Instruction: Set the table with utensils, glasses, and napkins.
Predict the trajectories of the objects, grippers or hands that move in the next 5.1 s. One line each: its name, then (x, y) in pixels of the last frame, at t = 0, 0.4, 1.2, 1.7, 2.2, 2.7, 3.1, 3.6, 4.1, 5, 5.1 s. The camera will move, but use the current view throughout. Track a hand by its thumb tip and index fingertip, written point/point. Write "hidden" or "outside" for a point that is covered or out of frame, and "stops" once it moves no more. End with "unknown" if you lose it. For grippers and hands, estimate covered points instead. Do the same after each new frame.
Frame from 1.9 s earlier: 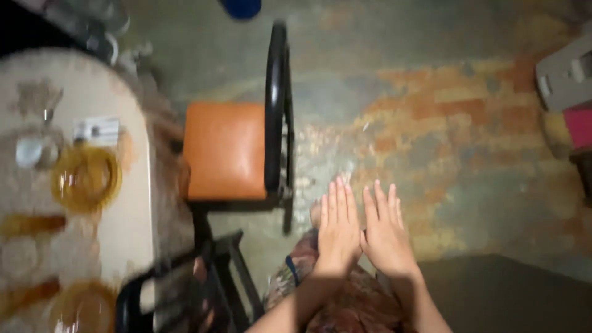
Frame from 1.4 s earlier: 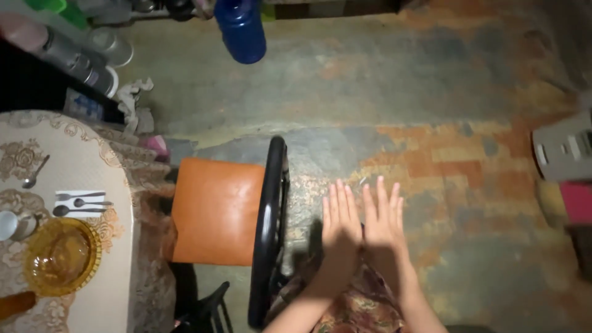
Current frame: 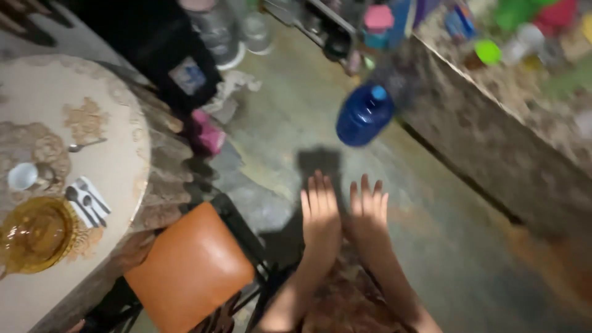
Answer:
small metal teaspoon: (84, 145) (84, 145) (84, 145) (84, 145) (84, 145) (82, 146) (93, 149) (98, 151) (103, 150) (172, 202) (199, 210)
left hand: (332, 207)/(324, 178) (297, 156)/(259, 125) (206, 129)/(154, 132) (126, 135)/(90, 143) (97, 133)/(73, 147) (84, 142)/(83, 145) (91, 147)/(91, 146) (96, 147)/(96, 148) (103, 147)/(104, 149) (174, 193)/(173, 199) (203, 200)/(201, 208)
right hand: (343, 214)/(356, 183) (294, 145)/(287, 111) (182, 118)/(153, 107) (104, 117)/(77, 113) (85, 129)/(73, 128) (91, 138)/(84, 138) (104, 143)/(99, 144) (107, 143)/(104, 147) (106, 144)/(106, 147) (178, 194)/(178, 197) (205, 202)/(205, 206)

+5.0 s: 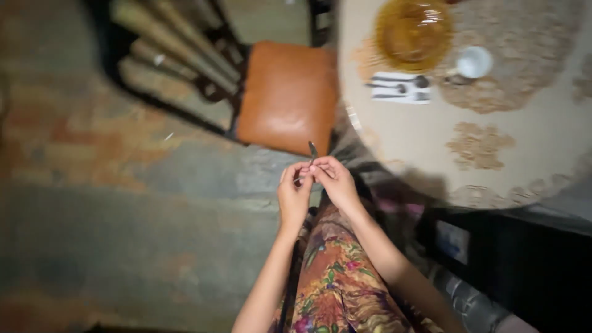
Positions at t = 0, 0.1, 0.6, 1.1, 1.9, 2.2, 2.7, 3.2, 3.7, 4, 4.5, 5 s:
small metal teaspoon: (313, 157) (285, 170) (171, 212) (76, 161) (17, 29) outside outside outside outside outside outside outside
left hand: (309, 172)/(307, 165) (279, 189)/(275, 181) (159, 235)/(155, 231) (41, 178)/(39, 176) outside outside outside outside outside outside outside outside
right hand: (314, 168)/(313, 165) (286, 182)/(285, 177) (174, 222)/(174, 220) (83, 169)/(85, 168) outside/(6, 38) outside outside outside outside outside outside outside

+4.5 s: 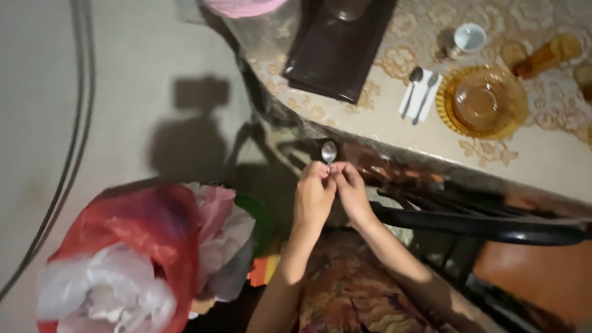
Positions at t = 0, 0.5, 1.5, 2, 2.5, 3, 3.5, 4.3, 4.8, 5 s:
small metal teaspoon: (329, 160) (379, 126) (412, 97) stops
left hand: (332, 174)/(324, 171) (376, 129)/(373, 121) (408, 99)/(407, 97) (402, 104)/(403, 104) (404, 100)/(407, 98) (399, 100)/(403, 98) (401, 97)/(416, 81) (483, 154)/(496, 121) (523, 213)/(528, 175) (522, 214)/(524, 184)
right hand: (335, 170)/(330, 171) (379, 136)/(373, 133) (410, 101)/(416, 98) (413, 96)/(419, 92) (413, 95)/(421, 91) (411, 94)/(421, 92) (415, 89)/(433, 82) (536, 156)/(567, 138) (557, 201)/(571, 184) (546, 204)/(549, 194)

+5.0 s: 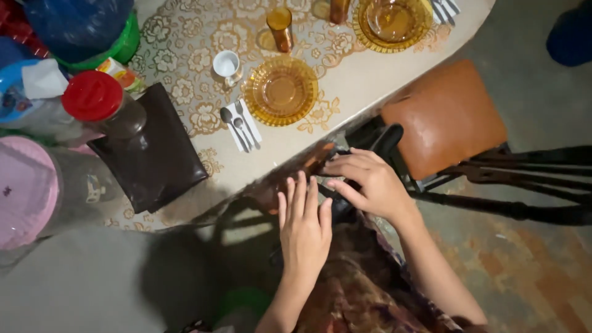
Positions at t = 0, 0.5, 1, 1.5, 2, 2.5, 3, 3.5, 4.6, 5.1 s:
black chair with orange seat: (328, 183) (322, 187) (319, 187) (333, 201) (338, 199) (337, 192) (340, 196) stops
left hand: (329, 201)/(311, 178) (335, 195)/(329, 196) (341, 200)/(329, 200) (352, 224)/(344, 220) (348, 223)/(342, 219) (353, 209)/(342, 207) (362, 239)/(328, 223) (401, 212)/(388, 194) outside outside
right hand: (330, 185)/(329, 172) (359, 190)/(359, 166) (367, 198)/(371, 163) (379, 224)/(390, 190) (376, 229)/(397, 198) (375, 215)/(397, 185) (390, 223)/(408, 190) (413, 210)/(412, 174) outside outside

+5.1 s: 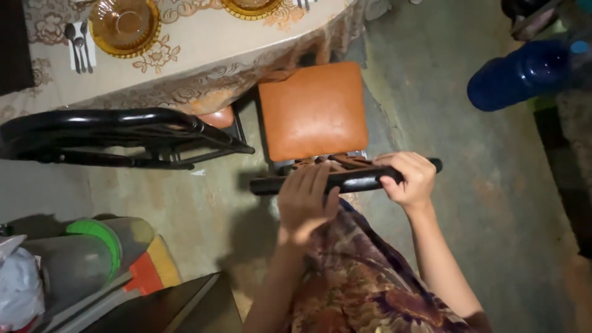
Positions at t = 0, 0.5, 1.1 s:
black chair with orange seat: (321, 146) (319, 142) (296, 119)
left hand: (336, 185)/(325, 162) (345, 171)/(318, 161) (310, 97)/(285, 98)
right hand: (375, 173)/(380, 163) (375, 160)/(375, 152) (342, 73)/(338, 78)

